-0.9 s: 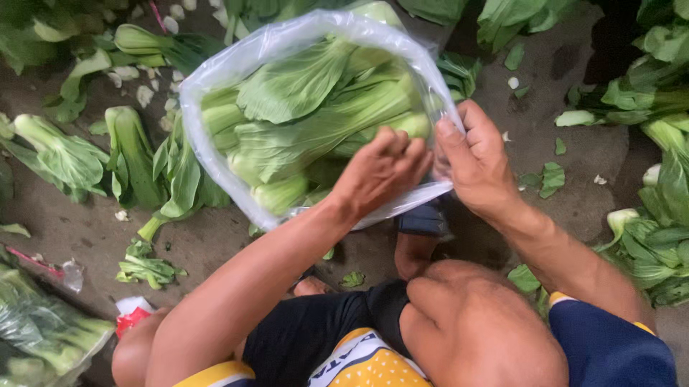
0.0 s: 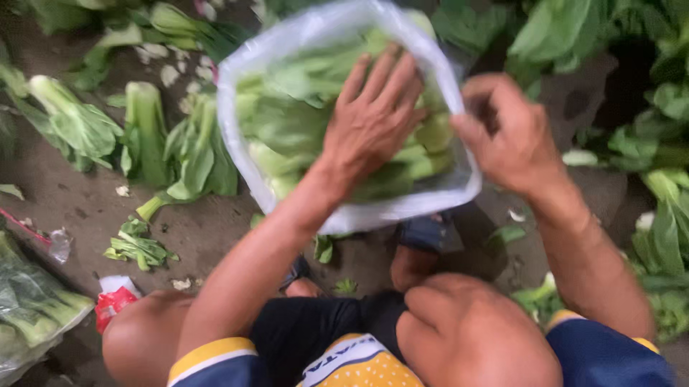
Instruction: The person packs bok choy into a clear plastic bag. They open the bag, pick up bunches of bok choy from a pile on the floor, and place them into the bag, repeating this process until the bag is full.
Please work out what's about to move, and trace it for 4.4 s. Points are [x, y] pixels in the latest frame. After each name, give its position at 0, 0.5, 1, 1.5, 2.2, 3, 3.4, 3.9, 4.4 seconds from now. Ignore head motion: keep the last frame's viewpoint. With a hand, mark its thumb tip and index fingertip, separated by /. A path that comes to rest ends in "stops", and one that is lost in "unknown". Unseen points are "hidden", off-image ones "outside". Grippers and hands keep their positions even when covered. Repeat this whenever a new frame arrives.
clear plastic bag of bok choy: [347, 118] [342, 116] [344, 109] [345, 114] [266, 115] [86, 156] stops
bok choy head: [199, 148] [199, 148] [199, 148] [199, 148] [206, 122] [76, 192] [73, 212] [60, 244] [39, 234]
bok choy head: [144, 133] [144, 133] [144, 133] [144, 133] [144, 133] [75, 143] [90, 170] [114, 195] [72, 174]
bok choy head: [71, 121] [71, 121] [71, 121] [71, 121] [71, 121] [71, 121] [71, 121] [74, 113] [85, 112]
left hand: [428, 117]/[415, 66] [418, 87]/[410, 40] [431, 56]/[425, 13] [222, 154]/[219, 164] [214, 120]/[176, 85] [60, 199]/[53, 172] [60, 222]/[49, 190] [41, 235]/[34, 228] [12, 209]/outside
right hand: [452, 114]/[466, 96] [429, 32]/[451, 1] [446, 36]/[458, 43] [490, 37]/[500, 46] [344, 62]/[344, 17] outside outside/[6, 157] [1, 119]/[25, 103] [41, 165]/[3, 138]

